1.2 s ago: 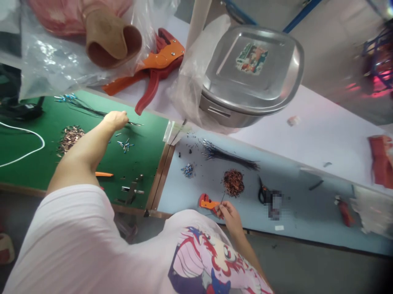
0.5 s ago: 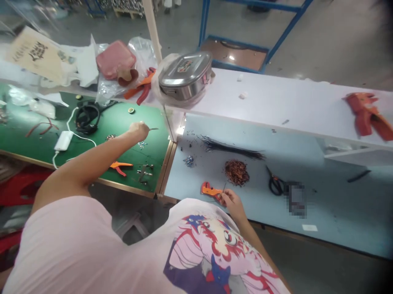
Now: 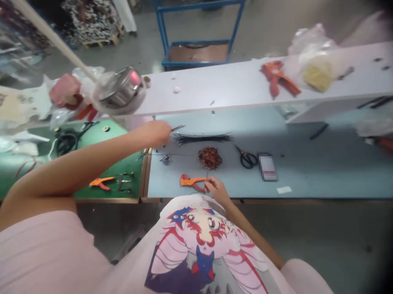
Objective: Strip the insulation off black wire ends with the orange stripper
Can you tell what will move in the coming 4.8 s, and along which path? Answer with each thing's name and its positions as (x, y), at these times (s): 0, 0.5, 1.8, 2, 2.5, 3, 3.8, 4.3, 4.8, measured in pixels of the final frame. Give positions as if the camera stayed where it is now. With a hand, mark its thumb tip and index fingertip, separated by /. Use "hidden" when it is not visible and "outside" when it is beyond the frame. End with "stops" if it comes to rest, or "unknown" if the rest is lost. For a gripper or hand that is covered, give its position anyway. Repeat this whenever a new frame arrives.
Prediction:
small bunch of black wires: (154, 135) (211, 127) (203, 137) (206, 136) hidden hidden hidden hidden hidden
short black wire: (206, 177) (214, 176) (215, 170) (215, 171) (214, 174) (214, 174) (214, 174) (214, 174) (203, 163)
left hand: (166, 136)/(164, 136) (220, 134)/(219, 131) (203, 141)/(202, 140) (206, 141)/(204, 139) (207, 141)/(207, 135) (203, 137)/(203, 135) (204, 135)/(205, 136) (202, 139)/(203, 136) (209, 159)/(213, 165)
right hand: (206, 183)/(206, 186) (222, 177)/(221, 180) (227, 156)/(226, 158) (226, 158)/(225, 161) (217, 148)/(214, 148) (213, 147)/(212, 147) (211, 145)/(209, 146) (216, 148)/(213, 149) (213, 160)/(209, 160)

